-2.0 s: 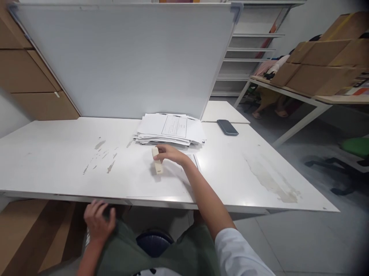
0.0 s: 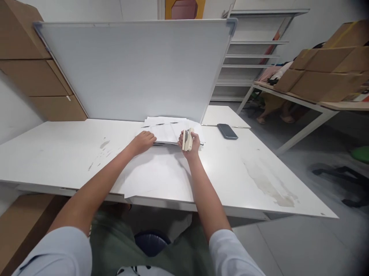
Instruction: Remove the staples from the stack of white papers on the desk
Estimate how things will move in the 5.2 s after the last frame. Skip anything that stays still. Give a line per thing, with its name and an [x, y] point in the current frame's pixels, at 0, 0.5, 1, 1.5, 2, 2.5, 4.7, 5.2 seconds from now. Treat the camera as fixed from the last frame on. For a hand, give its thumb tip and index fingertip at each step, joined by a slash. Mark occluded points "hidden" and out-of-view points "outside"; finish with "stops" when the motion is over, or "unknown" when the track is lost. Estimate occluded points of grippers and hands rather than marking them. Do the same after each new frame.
cream stapler: [187, 140] [188, 139] [174, 149] [156, 154] [159, 150] [158, 151] [189, 142] [179, 151]
mostly blank white paper sheet: [159, 175] [159, 175] [159, 175] [159, 175] [159, 175] [159, 175] hidden [167, 127]
white sheet with printed box: [164, 133] [137, 174] [145, 175] [136, 177] [136, 176] [138, 175] hidden hidden
left hand: [149, 142]/[151, 145] [127, 200]/[135, 200] [137, 197]/[144, 189] [132, 199]/[140, 189] [132, 200]/[139, 187] [126, 202]/[138, 190] unknown
right hand: [192, 130]/[185, 133] [192, 131]/[187, 132] [170, 140]/[167, 143] [153, 158]/[159, 160] [156, 153]/[160, 153] [153, 154]/[157, 153] [194, 131]/[184, 134] [175, 139]/[171, 146]

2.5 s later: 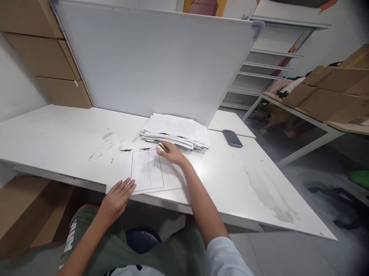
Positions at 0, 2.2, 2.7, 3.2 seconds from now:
cream stapler: [162, 148] [194, 144] [183, 151] [183, 150]
mostly blank white paper sheet: [168, 193] hidden [175, 122] [180, 121]
right hand: [157, 151]/[161, 151] [200, 133]/[191, 134] [180, 138]/[175, 145] [180, 138]/[175, 147]

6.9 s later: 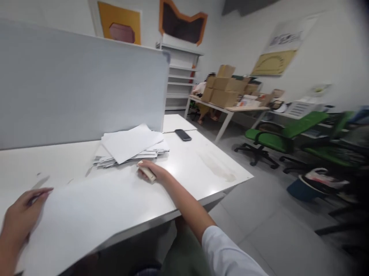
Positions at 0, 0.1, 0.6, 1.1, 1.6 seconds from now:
cream stapler: [147, 172] [149, 172] [150, 179] [141, 173] [142, 177]
mostly blank white paper sheet: hidden [87, 211] [102, 209] [101, 201] [94, 207]
right hand: [139, 164]/[141, 165] [141, 166]/[144, 166] [139, 176]/[143, 177] [140, 175]/[137, 171] [143, 179]/[137, 175]

